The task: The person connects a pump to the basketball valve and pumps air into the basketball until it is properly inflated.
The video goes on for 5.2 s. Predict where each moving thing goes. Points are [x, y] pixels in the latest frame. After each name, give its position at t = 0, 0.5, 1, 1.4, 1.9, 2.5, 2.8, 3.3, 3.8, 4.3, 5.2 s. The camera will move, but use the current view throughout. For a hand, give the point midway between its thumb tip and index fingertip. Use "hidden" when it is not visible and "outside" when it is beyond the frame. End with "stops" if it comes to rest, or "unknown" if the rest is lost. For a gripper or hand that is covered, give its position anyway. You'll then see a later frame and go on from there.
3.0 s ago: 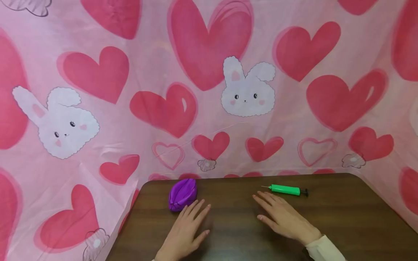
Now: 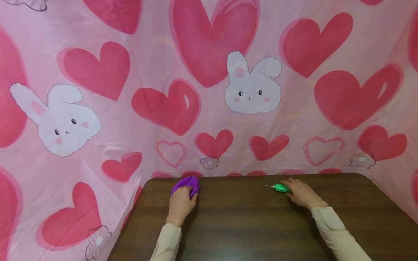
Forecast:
purple deflated basketball: [185, 191] [188, 190] [195, 193] [202, 197] [209, 202] [215, 206] [216, 207] [216, 207] [216, 207] [216, 210] [214, 214]
green hand pump: [288, 189] [287, 191] [283, 194] [280, 195] [269, 195] [255, 203] [250, 207] [249, 215] [250, 217] [250, 224] [251, 219]
left hand: [194, 197] [195, 198] [197, 205] [204, 210] [213, 214] [219, 219] [220, 221] [221, 223] [223, 222] [227, 225] [219, 205]
right hand: [285, 191] [284, 193] [282, 196] [278, 197] [267, 198] [253, 206] [249, 209] [247, 218] [247, 221] [248, 230] [252, 226]

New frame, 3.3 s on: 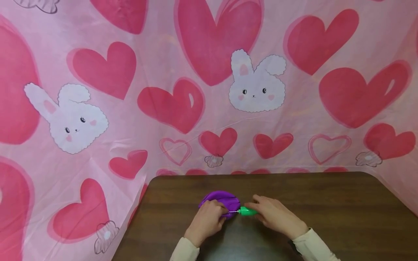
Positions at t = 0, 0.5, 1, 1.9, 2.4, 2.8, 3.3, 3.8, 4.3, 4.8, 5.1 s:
purple deflated basketball: [220, 204] [220, 204] [220, 207] [218, 211] [218, 211] [218, 213] [219, 214] stops
green hand pump: [253, 212] [254, 214] [254, 221] [255, 217] [255, 215] [255, 213] [254, 215] [253, 217] [252, 217] stops
left hand: [225, 220] [227, 219] [232, 222] [223, 202] [228, 211] [229, 216] [231, 222] stops
right hand: [251, 215] [251, 218] [252, 227] [256, 224] [256, 220] [258, 218] [256, 221] [254, 221] stops

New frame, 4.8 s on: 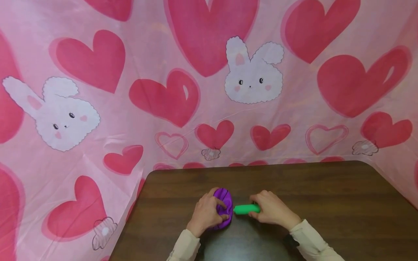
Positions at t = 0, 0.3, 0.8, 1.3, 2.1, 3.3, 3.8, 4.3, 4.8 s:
purple deflated basketball: [218, 209] [218, 209] [217, 209] [217, 208] [216, 205] [212, 203] [209, 202] stops
green hand pump: [248, 210] [247, 210] [243, 211] [244, 210] [245, 207] [241, 205] [239, 205] stops
left hand: [228, 216] [228, 215] [228, 215] [228, 214] [224, 206] [232, 206] [235, 207] stops
right hand: [251, 214] [250, 215] [245, 215] [246, 215] [246, 212] [243, 210] [239, 210] stops

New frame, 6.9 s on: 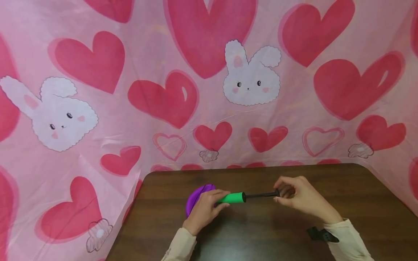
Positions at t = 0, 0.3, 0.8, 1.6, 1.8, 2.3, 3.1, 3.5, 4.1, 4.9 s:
right hand: [274, 198] [280, 197] [280, 191] [253, 198] [250, 199] [250, 200] [252, 200] [258, 197] [276, 192] [275, 190]

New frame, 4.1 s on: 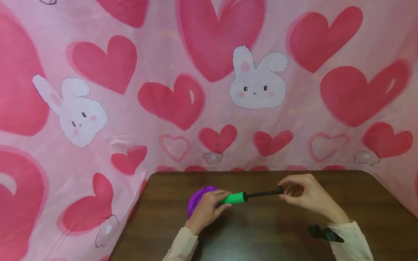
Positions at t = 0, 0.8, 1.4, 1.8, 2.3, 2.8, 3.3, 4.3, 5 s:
right hand: [281, 195] [279, 194] [275, 194] [259, 200] [253, 204] [254, 205] [265, 200] [278, 195] [275, 192]

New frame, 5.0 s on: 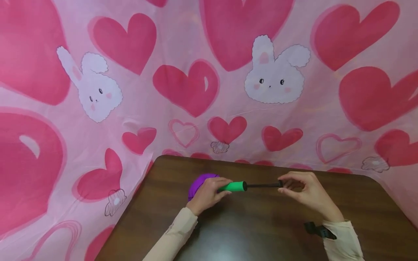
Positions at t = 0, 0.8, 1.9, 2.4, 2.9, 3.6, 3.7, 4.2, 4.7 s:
right hand: [279, 188] [257, 194] [253, 199] [257, 197] [277, 187] [275, 187] [272, 188] [255, 194] [253, 194]

